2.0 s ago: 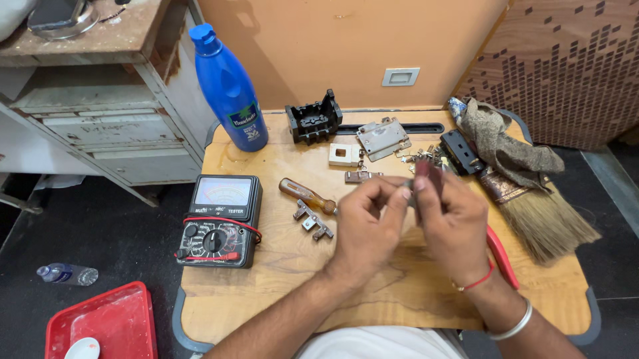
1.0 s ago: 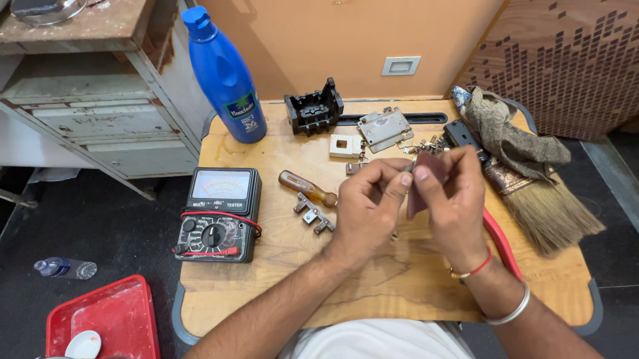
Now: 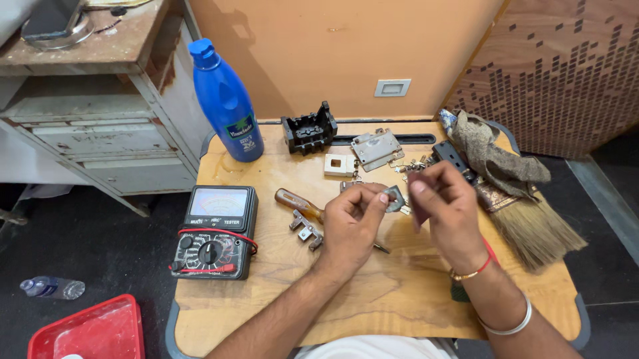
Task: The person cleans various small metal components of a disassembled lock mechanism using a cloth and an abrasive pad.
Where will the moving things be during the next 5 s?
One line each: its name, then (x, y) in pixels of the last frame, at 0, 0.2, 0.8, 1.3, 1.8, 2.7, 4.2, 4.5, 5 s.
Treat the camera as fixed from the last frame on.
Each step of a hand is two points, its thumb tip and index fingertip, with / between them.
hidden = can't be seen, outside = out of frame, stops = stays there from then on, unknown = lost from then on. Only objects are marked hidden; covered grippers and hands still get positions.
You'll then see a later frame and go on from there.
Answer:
maroon folded abrasive pad: (416, 199) (405, 191) (399, 202) (401, 197) (394, 203) (398, 195) (396, 194) (396, 207) (395, 206)
small square metal frame piece: (393, 198) (399, 213) (386, 200) (389, 202) (387, 211) hidden hidden hidden (387, 209)
left hand: (384, 198)/(384, 208) (391, 209)/(395, 211) (384, 198)/(384, 208) (387, 199)/(388, 209) (382, 191)/(385, 198) (389, 202)/(391, 206) (381, 202)/(393, 204) (375, 195)/(390, 195) (381, 202)/(388, 204)
right hand: (419, 184)/(421, 186) (402, 185)/(410, 191) (400, 192)/(417, 204) (400, 186)/(416, 199) (394, 193)/(410, 194) (398, 194)/(408, 189) (397, 189)/(405, 184) (399, 199)/(406, 196) (401, 195)/(410, 193)

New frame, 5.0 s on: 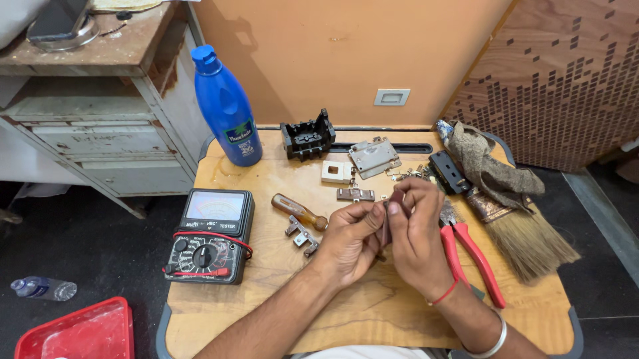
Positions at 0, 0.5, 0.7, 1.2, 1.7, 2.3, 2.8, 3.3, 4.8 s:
maroon folded abrasive pad: (390, 214) (390, 214) (398, 200) (403, 203) (402, 202) (399, 197) (403, 197) (395, 212) (405, 193)
left hand: (377, 211)/(384, 213) (383, 209)/(388, 215) (381, 215)/(389, 217) (378, 209)/(388, 210) (371, 199)/(383, 203) (383, 207)/(388, 210) (381, 210)/(388, 213) (384, 213)/(387, 214) (391, 219)/(384, 209)
right hand: (397, 204)/(406, 203) (395, 207)/(405, 205) (400, 204)/(410, 202) (403, 200)/(416, 198) (403, 197)/(411, 192) (396, 194)/(397, 205) (398, 194)/(394, 198) (394, 207)/(381, 198) (403, 196)/(403, 186)

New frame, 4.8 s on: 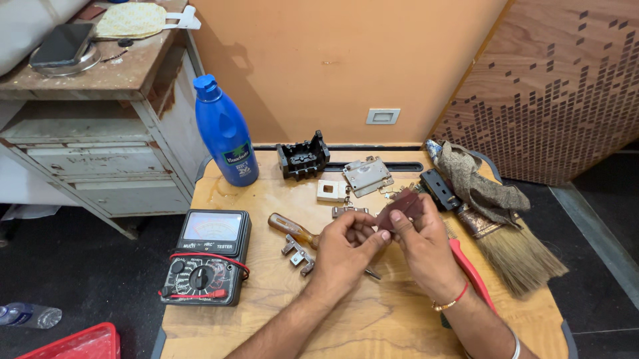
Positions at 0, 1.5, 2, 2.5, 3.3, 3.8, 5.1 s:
maroon folded abrasive pad: (398, 210) (387, 220) (388, 223) (386, 230) (399, 221) (388, 248) hidden
small square metal frame piece: (388, 234) (378, 227) (379, 228) (384, 230) (391, 234) (369, 208) hidden
grey-brown cloth rag: (476, 185) (476, 185) (476, 185) (476, 185) (476, 185) (476, 185) (425, 244)
left hand: (386, 236)/(378, 226) (376, 234)/(372, 240) (378, 230)/(376, 231) (379, 232)/(378, 235) (390, 240)/(389, 241) (360, 212)/(361, 215) (421, 243)/(396, 207)
right hand: (396, 213)/(396, 203) (396, 214)/(393, 209) (388, 219)/(392, 214) (386, 221)/(391, 219) (403, 208)/(409, 214) (410, 222)/(425, 198) (419, 205)/(417, 194)

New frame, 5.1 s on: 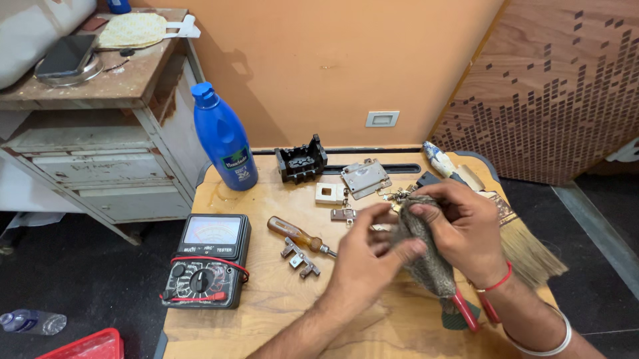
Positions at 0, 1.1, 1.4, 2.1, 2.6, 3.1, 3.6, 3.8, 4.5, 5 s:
small square metal frame piece: hidden (416, 232) (409, 232) (397, 232) (397, 223) (390, 222) (383, 221) (383, 217) (380, 215) (378, 213)
grey-brown cloth rag: (423, 244) (409, 200) (402, 203) (398, 226) (395, 210) (397, 247) (403, 252) (408, 251) (397, 243) (419, 241)
left hand: (419, 244)/(394, 208) (406, 228)/(405, 237) (403, 232)/(382, 232) (390, 236)/(382, 243) (385, 232)/(385, 239) (376, 237)/(375, 230) (374, 233)/(372, 229) (375, 227)/(376, 229) (370, 225)/(371, 218) (369, 224)/(373, 212)
right hand: (417, 205)/(415, 195) (428, 223)/(434, 221) (422, 231)/(422, 230) (416, 242)/(412, 229) (424, 219)/(424, 221) (401, 229)/(388, 208) (405, 228)/(400, 210) (407, 221)/(406, 205) (409, 232)/(394, 213) (427, 206)/(421, 197)

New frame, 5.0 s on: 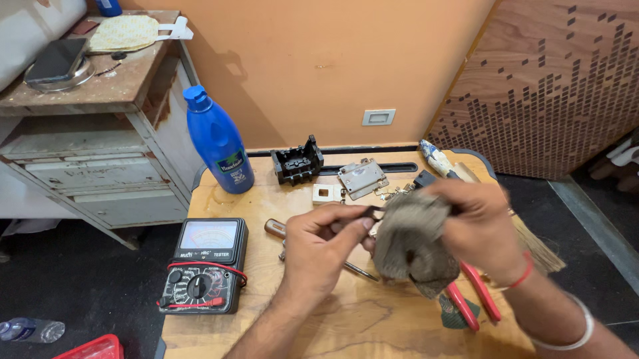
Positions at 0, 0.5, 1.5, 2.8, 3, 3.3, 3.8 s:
maroon folded abrasive pad: hidden (382, 262) (382, 240) (415, 223) (407, 232) (396, 234) (393, 223)
small square metal frame piece: (374, 213) (340, 207) (348, 231) (377, 228) (380, 227) (383, 230) (386, 234)
grey-brown cloth rag: (415, 241) (565, 142) (454, 176) stops
left hand: (366, 224)/(369, 212) (343, 219)/(339, 197) (338, 228)/(341, 233) (367, 229)/(369, 231) (374, 230)/(373, 231) (378, 236)/(373, 241) (386, 243)/(380, 247)
right hand: (423, 205)/(416, 196) (565, 112)/(571, 80) (392, 248)/(392, 242) (425, 223)/(421, 217) (420, 233)/(426, 209) (408, 226)/(414, 196) (405, 216)/(398, 197)

